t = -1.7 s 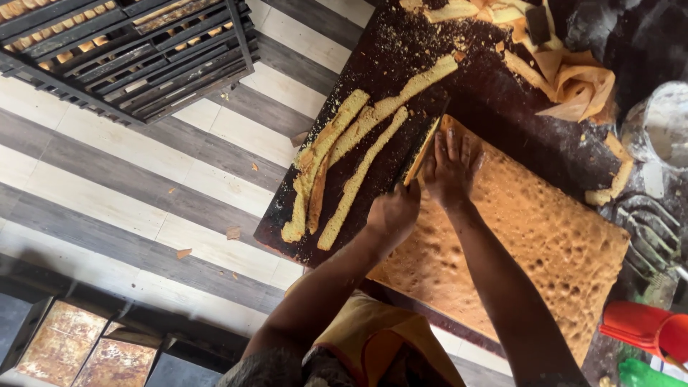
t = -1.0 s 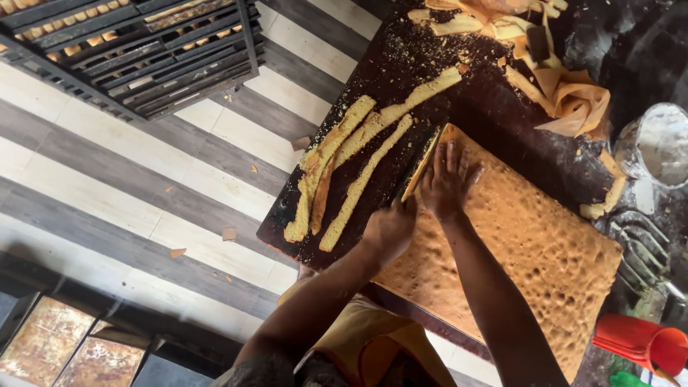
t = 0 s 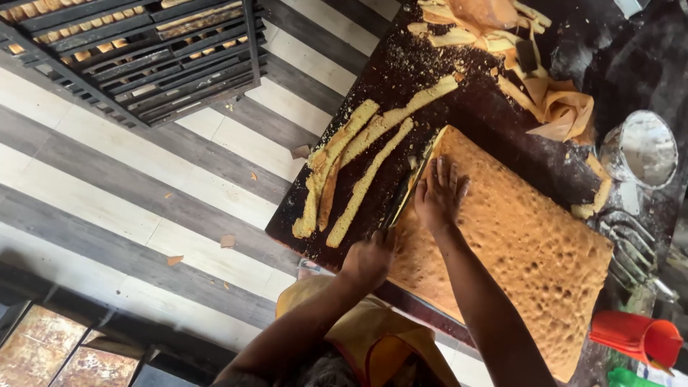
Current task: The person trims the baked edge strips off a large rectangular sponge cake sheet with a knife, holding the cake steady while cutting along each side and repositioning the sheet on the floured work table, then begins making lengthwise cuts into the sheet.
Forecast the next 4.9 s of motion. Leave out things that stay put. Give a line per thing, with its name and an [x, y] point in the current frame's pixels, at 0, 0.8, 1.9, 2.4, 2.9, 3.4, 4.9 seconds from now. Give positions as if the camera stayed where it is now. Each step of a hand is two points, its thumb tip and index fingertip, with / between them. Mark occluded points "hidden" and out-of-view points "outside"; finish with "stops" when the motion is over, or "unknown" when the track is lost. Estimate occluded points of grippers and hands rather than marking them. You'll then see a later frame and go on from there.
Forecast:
large rectangular sponge cake sheet: [497, 249] [497, 249] [481, 266] [494, 243] [484, 213] [483, 223] [483, 214]
long knife with black handle: [396, 204] [405, 195] [364, 205] [404, 114] [415, 191] [423, 194] [461, 118]
dark flat baking tray: [491, 252] [491, 252] [474, 268] [489, 245] [481, 218] [486, 233] hidden
left hand: [388, 247]/[389, 227] [394, 250]/[397, 226] [344, 276]/[339, 263] [389, 174]/[384, 162] [410, 246]/[404, 231] [417, 257]/[412, 242] [444, 165]/[439, 142]
right hand: [422, 180]/[432, 158] [418, 196]/[429, 173] outside outside/[494, 385] [583, 352]/[578, 338] [580, 357]/[572, 341] [469, 110]/[475, 92]

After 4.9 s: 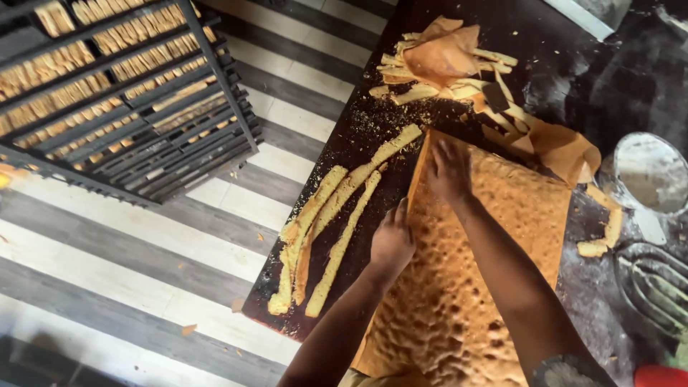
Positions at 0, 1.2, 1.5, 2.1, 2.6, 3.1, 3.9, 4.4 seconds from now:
long knife with black handle: [415, 174] [413, 145] [414, 143] [398, 170] [390, 186] [391, 208] [383, 240] [379, 255]
left hand: [405, 222]/[399, 199] [405, 203]/[409, 176] [409, 191]/[409, 179] [402, 213]/[399, 188] [390, 231]/[391, 208] [389, 253]/[389, 228] [380, 286]/[382, 259] [374, 303]/[376, 281]
right hand: [428, 161]/[432, 143] [421, 152]/[425, 133] [420, 150]/[426, 132] [416, 150]/[420, 129] [417, 152]/[422, 131] [411, 176]/[421, 152] [405, 209]/[413, 184] [406, 208]/[414, 185]

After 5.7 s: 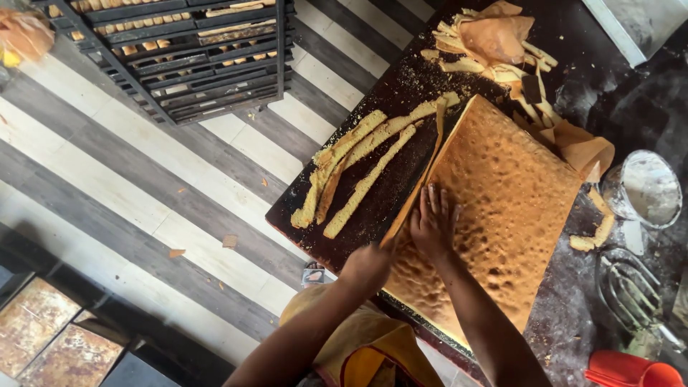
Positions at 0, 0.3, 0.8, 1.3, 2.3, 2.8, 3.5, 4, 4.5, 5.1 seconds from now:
long knife with black handle: [400, 213] [396, 215] [406, 216] [402, 225] [377, 255] [362, 279] [376, 261] [377, 257] [375, 252] [391, 235]
left hand: [384, 259]/[388, 248] [385, 258]/[391, 240] [379, 263]/[388, 241] [373, 262]/[385, 239] [346, 298]/[360, 278] [338, 316]/[352, 291] [351, 305]/[364, 276] [349, 305]/[357, 277] [348, 302]/[359, 271] [369, 276]/[374, 251]
right hand: [414, 209]/[425, 189] [415, 212]/[427, 188] [398, 244]/[420, 210] [378, 274]/[406, 231] [375, 269]/[403, 229] [373, 272]/[400, 232] [374, 266]/[396, 234] [376, 269]/[390, 238] [376, 271]/[389, 239] [378, 273]/[399, 242]

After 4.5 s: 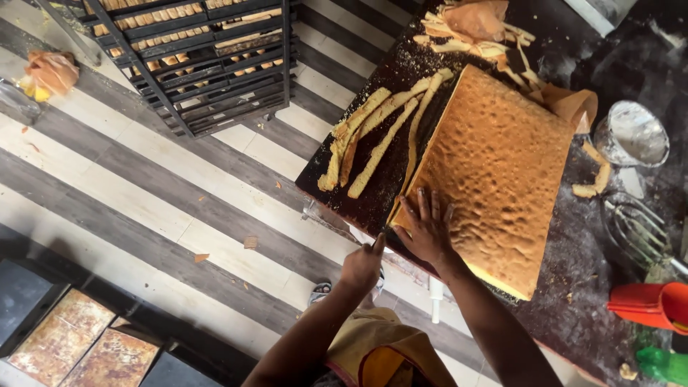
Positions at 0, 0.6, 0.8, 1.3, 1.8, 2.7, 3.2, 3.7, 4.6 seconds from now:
long knife with black handle: [391, 213] [404, 185] [429, 148] [454, 91] [445, 107] [443, 184] [437, 216] [408, 206] [408, 207]
long thin cake edge strip: [413, 153] [412, 143] [424, 132] stops
left hand: [373, 263]/[379, 232] [390, 225]/[391, 202] [414, 191]/[412, 169] [445, 128]/[438, 108] [431, 141]/[433, 128] [395, 228]/[398, 228] [374, 257]/[380, 233] [390, 252]/[390, 244] [394, 259]/[393, 246]
right hand: [394, 228]/[402, 196] [397, 226]/[412, 194] [408, 223]/[421, 191] [435, 191]/[449, 164] [442, 187]/[455, 161] [444, 179]/[429, 176] [477, 208]/[465, 204] [443, 211]/[453, 192] [421, 210]/[430, 187]

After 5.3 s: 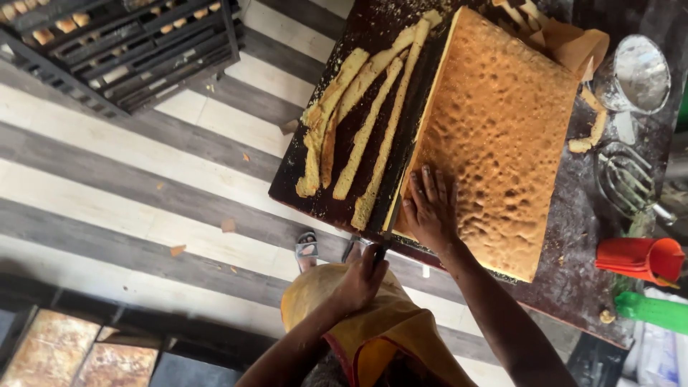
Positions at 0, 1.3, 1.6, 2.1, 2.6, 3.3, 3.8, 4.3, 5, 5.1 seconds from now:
long knife with black handle: [394, 206] [402, 195] [407, 181] [406, 176] [406, 170] [409, 171] [415, 155] [412, 165] [413, 145] [415, 143]
left hand: [386, 262]/[385, 245] [397, 242]/[394, 237] [400, 235]/[392, 210] [398, 228]/[399, 227] [400, 219]/[399, 223] [402, 221]/[402, 221] [408, 209]/[410, 195] [405, 213]/[408, 211] [410, 203]/[410, 201] [408, 202]/[409, 198]
right hand: [405, 200]/[414, 174] [411, 196]/[419, 166] [416, 173]/[422, 147] [417, 173]/[421, 147] [415, 175]/[418, 147] [422, 155]/[428, 128] [426, 146]/[434, 120] [426, 141]/[432, 115] [427, 137]/[434, 106] [429, 129]/[434, 101]

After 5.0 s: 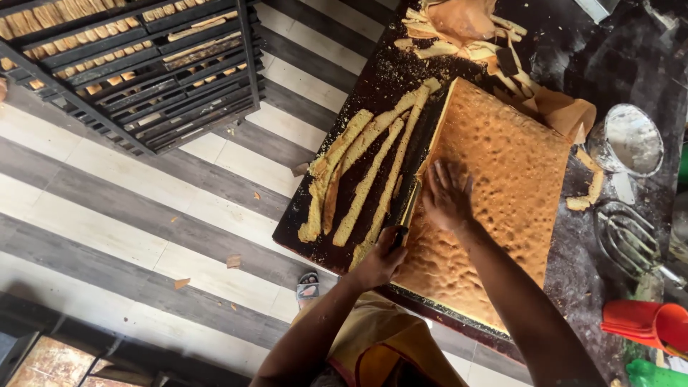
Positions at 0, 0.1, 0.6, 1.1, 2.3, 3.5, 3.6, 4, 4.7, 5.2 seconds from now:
long knife with black handle: [410, 199] [411, 197] [414, 180] [418, 172] [425, 138] [427, 94] [429, 87] [427, 79] [367, 141] [344, 201]
left hand: [407, 254]/[407, 253] [405, 254]/[406, 250] [409, 239]/[408, 238] [417, 218]/[419, 206] [420, 183]/[420, 184] [427, 141]/[431, 131] [427, 133]/[427, 122] [424, 117]/[423, 106] [364, 201]/[355, 176] [343, 263]/[334, 240]
right hand: [424, 190]/[430, 162] [425, 183]/[430, 157] [426, 175]/[430, 149] [429, 160]/[433, 136] [433, 126]/[440, 107] [430, 100]/[434, 78] [430, 98]/[434, 78] [429, 96]/[435, 78] [399, 199]/[398, 187] [363, 274]/[364, 254]

